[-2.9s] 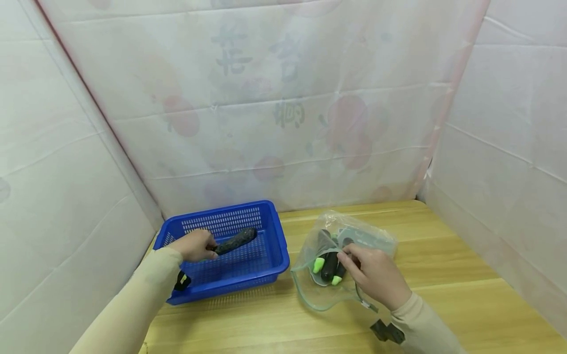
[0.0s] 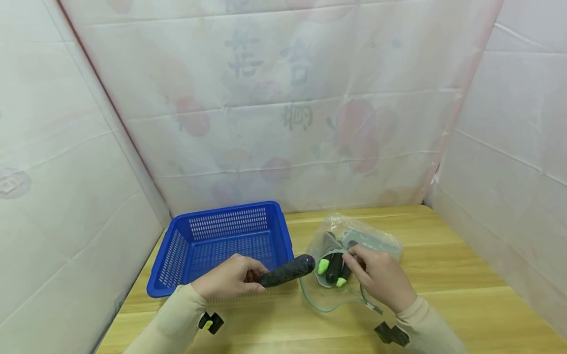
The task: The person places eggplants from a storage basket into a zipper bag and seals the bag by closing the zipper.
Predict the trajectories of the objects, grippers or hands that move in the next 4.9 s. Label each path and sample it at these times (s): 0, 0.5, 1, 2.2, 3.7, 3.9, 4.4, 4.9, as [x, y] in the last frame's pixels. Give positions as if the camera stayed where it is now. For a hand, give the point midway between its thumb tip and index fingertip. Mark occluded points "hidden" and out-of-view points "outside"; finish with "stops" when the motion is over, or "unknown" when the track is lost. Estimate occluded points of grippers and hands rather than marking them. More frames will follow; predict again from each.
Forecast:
dark eggplant with green stem: [283, 272] [296, 282] [308, 294] [326, 286] [346, 281] [348, 279] [351, 277] [350, 271]
left hand: [275, 285] [286, 297] [298, 311] [323, 305] [352, 294] [356, 291] [361, 290] [361, 284]

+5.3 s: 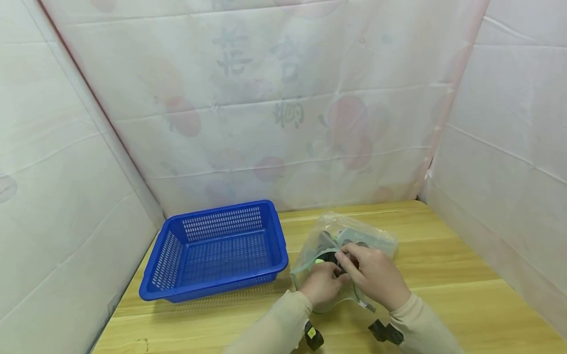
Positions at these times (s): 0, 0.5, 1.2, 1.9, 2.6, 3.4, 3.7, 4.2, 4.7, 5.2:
left hand: [355, 283] [357, 277] [355, 281] [352, 282] [344, 294] [309, 276] [311, 278] [306, 273] [304, 267] [303, 262]
right hand: [348, 261] [347, 262] [346, 261] [346, 260] [347, 259] [350, 258] [351, 258] [349, 265] [354, 277] [359, 302]

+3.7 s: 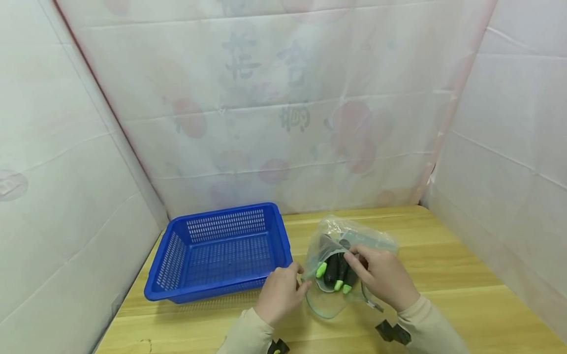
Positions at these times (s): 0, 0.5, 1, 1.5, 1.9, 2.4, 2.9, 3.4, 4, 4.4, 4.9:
dark eggplant with green stem: [351, 273] [351, 273] [351, 273] [351, 273] [351, 273] [352, 261] [355, 251] [361, 248] [360, 249] [361, 252] [365, 253]
clear zipper bag with eggplants: [346, 262] [345, 262] [347, 265] [346, 267] [347, 267] [343, 264] [343, 253] [347, 249] [349, 254] [349, 258] [351, 259]
left hand: [315, 280] [310, 275] [309, 269] [308, 264] [306, 261] [304, 258] [307, 266] [312, 282] [313, 293] [324, 299] [332, 292]
right hand: [355, 260] [354, 267] [359, 280] [364, 305] [369, 320] [383, 317] [397, 290] [410, 284] [423, 281] stops

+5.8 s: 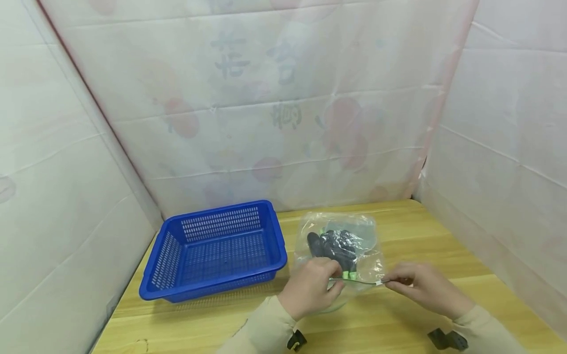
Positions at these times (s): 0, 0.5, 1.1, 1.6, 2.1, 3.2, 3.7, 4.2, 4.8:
left hand: [352, 283] [371, 297] [371, 298] [370, 297] [369, 297] [365, 295] [360, 292] [356, 291] [354, 291]
right hand: [396, 287] [384, 295] [376, 299] [372, 301] [371, 300] [380, 295] [386, 291] [388, 286] [396, 280]

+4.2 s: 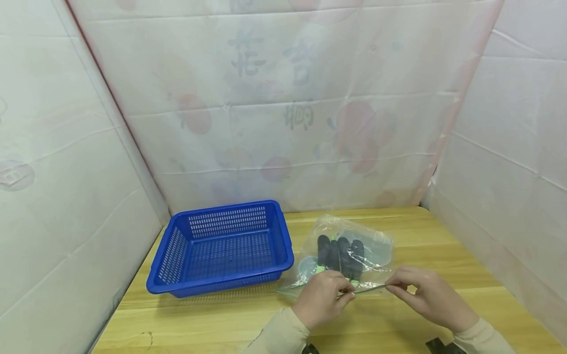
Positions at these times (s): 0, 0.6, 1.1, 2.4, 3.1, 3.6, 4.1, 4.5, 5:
dark eggplant with green stem: [356, 259] [358, 259] [358, 259] [362, 256] [365, 251] [368, 244] [367, 246] stops
clear zipper bag with eggplants: [342, 259] [345, 258] [348, 259] [351, 257] [356, 254] [361, 248] [359, 247] [359, 252] [357, 259]
left hand: [364, 297] [362, 296] [362, 297] [356, 294] [354, 294] [347, 288] [335, 286] [324, 291] [325, 298]
right hand: [398, 293] [406, 288] [412, 282] [421, 265] [430, 256] [440, 253] [434, 267] [425, 281] [409, 300]

